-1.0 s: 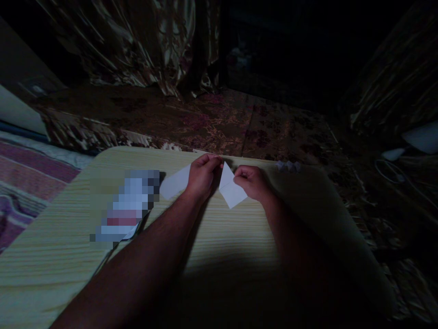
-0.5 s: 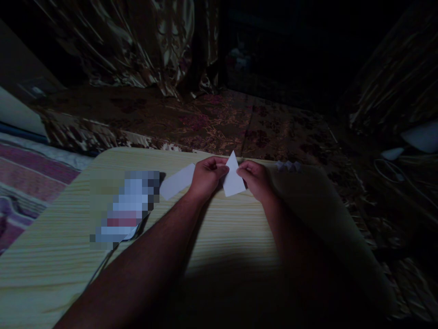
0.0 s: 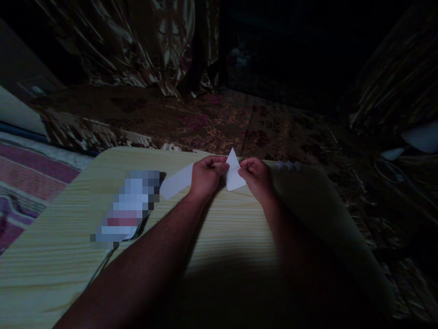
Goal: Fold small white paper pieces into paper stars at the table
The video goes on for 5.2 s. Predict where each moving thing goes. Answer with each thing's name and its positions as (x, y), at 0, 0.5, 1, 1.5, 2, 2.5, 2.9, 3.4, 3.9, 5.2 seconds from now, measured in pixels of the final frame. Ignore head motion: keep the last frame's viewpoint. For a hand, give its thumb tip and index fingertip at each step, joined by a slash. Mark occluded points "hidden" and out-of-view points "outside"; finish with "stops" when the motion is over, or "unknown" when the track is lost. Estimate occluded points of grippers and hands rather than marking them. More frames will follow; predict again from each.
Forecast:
folded white paper piece: (234, 173) (236, 173) (236, 172) (235, 170) (234, 168) (235, 165) (237, 166) (238, 165) (238, 165) (235, 171)
left hand: (229, 164)/(227, 160) (233, 167)/(231, 165) stops
right hand: (239, 169)/(242, 166) (241, 168)/(240, 169) (239, 166)/(240, 169) (238, 168)/(239, 171) (238, 168)/(238, 170) (237, 169)/(239, 172) (235, 171)/(239, 175) (234, 171)/(235, 171) (233, 172)/(233, 171) (238, 169)/(235, 168)

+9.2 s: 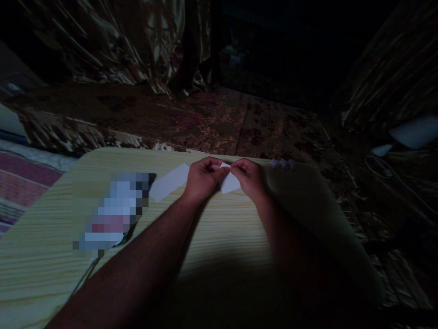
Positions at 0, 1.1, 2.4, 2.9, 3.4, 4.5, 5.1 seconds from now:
folded white paper piece: (229, 180) (227, 181) (228, 181) (226, 179) (227, 181) (225, 169) (231, 170)

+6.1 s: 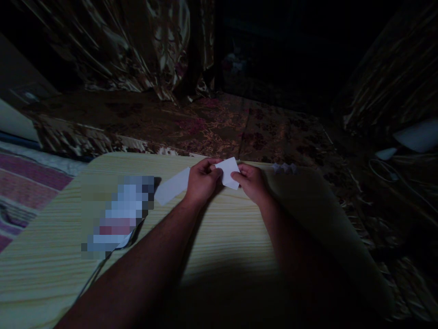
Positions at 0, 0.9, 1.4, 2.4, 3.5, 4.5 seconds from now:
left hand: (223, 170)/(223, 162) (224, 171)/(225, 162) (223, 170)/(224, 167) (229, 172)/(224, 159) (226, 169)/(222, 153) (232, 172)/(230, 166)

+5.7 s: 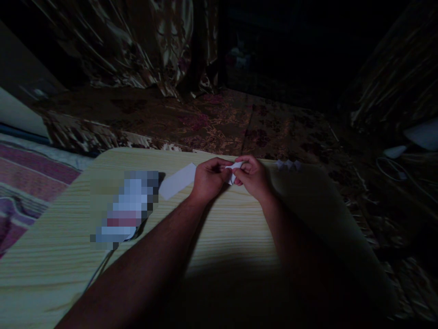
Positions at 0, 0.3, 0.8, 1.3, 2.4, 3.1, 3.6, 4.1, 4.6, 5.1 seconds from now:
right hand: (233, 169)/(236, 162) (234, 169)/(237, 162) (236, 167)/(240, 158) (236, 166)/(237, 167) (235, 167)/(236, 167) (237, 166)/(238, 168) (239, 164)/(240, 166) (240, 164)/(239, 167) (237, 166)/(238, 169) (241, 164)/(243, 167)

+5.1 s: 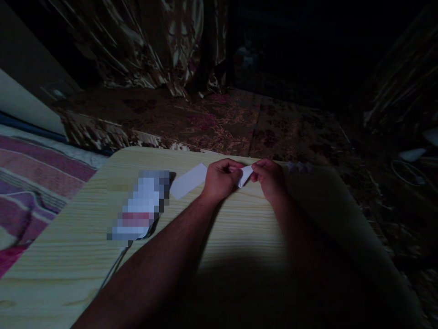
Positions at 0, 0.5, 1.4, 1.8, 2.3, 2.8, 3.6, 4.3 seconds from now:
folded white paper piece: (246, 175) (246, 175) (244, 174) (244, 174) (242, 170) (240, 169) (238, 165) (235, 165)
left hand: (244, 171)/(243, 168) (243, 171)/(243, 168) (243, 169)/(242, 166) (243, 169)/(240, 166) (239, 167)/(237, 164) (238, 165)/(235, 162) (235, 162)/(231, 158) (244, 172)/(243, 166)
right hand: (252, 165)/(255, 168) (255, 162)/(257, 168) (246, 169)/(249, 174) (245, 169)/(250, 175) (241, 171)/(246, 178) (240, 175)/(245, 178) (239, 175)/(243, 180) (243, 174)/(244, 180)

